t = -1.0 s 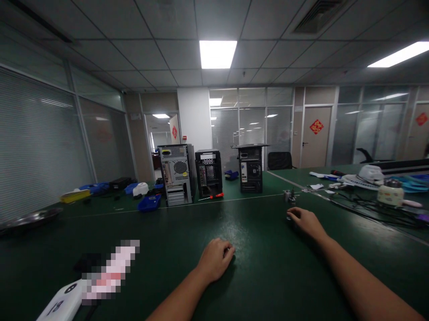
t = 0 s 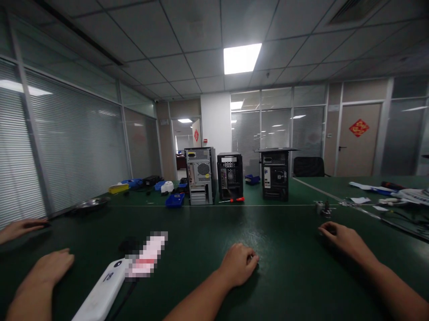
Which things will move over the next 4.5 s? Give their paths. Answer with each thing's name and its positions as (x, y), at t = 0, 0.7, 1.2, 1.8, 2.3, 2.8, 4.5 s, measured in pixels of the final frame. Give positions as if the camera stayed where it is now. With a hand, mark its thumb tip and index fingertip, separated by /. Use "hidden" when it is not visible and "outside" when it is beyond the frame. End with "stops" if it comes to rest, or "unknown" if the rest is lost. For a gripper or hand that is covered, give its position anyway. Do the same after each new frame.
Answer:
small metal cylindrical part: (321, 233) (320, 234) (312, 233) (252, 251) hidden hidden (330, 235)
left hand: (257, 258)/(255, 264) (257, 258)/(254, 265) (256, 258)/(255, 264) (257, 257)/(254, 264) (255, 255)/(254, 260) (258, 256)/(254, 267) (308, 283)/(278, 306)
right hand: (322, 230)/(322, 230) (320, 232)/(319, 230) (313, 237)/(310, 231) (263, 262)/(247, 247) (272, 253)/(257, 236) (259, 259)/(257, 260) (339, 221)/(338, 220)

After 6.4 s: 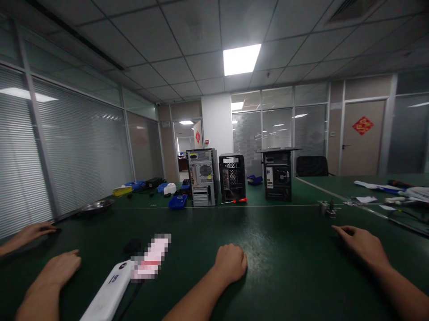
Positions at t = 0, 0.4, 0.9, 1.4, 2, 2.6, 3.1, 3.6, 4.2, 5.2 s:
small metal cylindrical part: (336, 236) (336, 236) (336, 236) (336, 236) (337, 239) (337, 238) (337, 239) (335, 237) (333, 235) (261, 254)
left hand: (245, 256)/(240, 263) (245, 256)/(240, 263) (245, 256)/(240, 263) (245, 256)/(241, 262) (245, 255)/(240, 263) (245, 255)/(241, 263) (245, 255)/(241, 264) (246, 255)/(241, 264) (246, 256)/(241, 264) (256, 257)/(255, 254)

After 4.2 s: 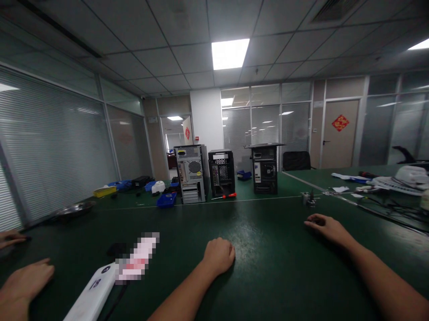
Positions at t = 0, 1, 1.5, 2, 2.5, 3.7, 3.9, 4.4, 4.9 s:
small metal cylindrical part: (311, 223) (246, 245) hidden hidden hidden (313, 222) stops
left hand: (233, 248)/(229, 256) (243, 249)/(242, 245) (241, 251)/(239, 248) (245, 249)/(242, 258) (245, 251)/(242, 257) (244, 253)/(242, 255) stops
right hand: (308, 222)/(308, 221) (249, 255)/(238, 239) (268, 231)/(263, 222) (247, 251)/(246, 251) (300, 217)/(298, 219) (312, 217)/(310, 216) (312, 217)/(311, 217) (312, 220)/(313, 221) (311, 219)/(310, 222)

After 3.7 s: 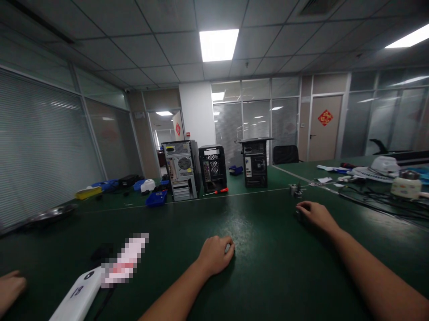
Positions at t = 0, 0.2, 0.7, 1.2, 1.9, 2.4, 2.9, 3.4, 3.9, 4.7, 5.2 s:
small metal cylindrical part: (299, 212) (298, 212) (297, 212) (296, 213) (267, 227) (235, 243) hidden hidden hidden (293, 214) (292, 215)
right hand: (299, 208)/(297, 207) (298, 208)/(297, 208) (298, 210)/(299, 212) (297, 210)/(297, 212) (277, 219)/(270, 213) (239, 252)/(229, 241) (248, 241)/(237, 230) (236, 247)/(233, 247) (275, 214)/(274, 217) (295, 206)/(294, 206) (292, 210)/(290, 209)

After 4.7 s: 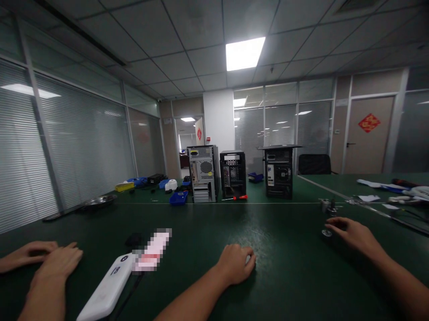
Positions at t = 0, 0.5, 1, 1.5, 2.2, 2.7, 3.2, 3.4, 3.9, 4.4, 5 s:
small metal cylindrical part: (326, 234) (325, 234) (326, 234) (327, 234) (326, 235) (326, 235) (325, 236) (325, 236) (324, 236) (322, 232) (281, 238)
right hand: (329, 225)/(327, 224) (325, 229)/(322, 228) (327, 229)/(324, 228) (326, 228)/(324, 227) (327, 227)/(323, 225) (326, 227)/(323, 226) (323, 229)/(325, 233) (325, 229)/(324, 230) (322, 230)/(323, 231) (321, 237)/(318, 230) (284, 245)/(274, 236)

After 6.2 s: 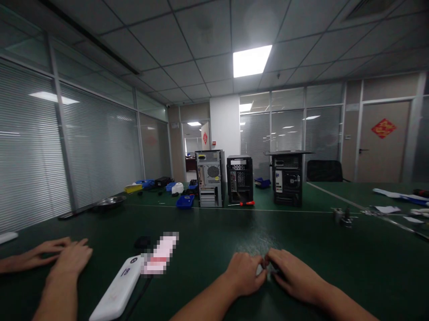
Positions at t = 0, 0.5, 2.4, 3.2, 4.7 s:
right hand: (277, 274)/(267, 267) (275, 262)/(272, 264) (350, 239)/(352, 242) (353, 239)/(354, 241) (357, 237)/(359, 240)

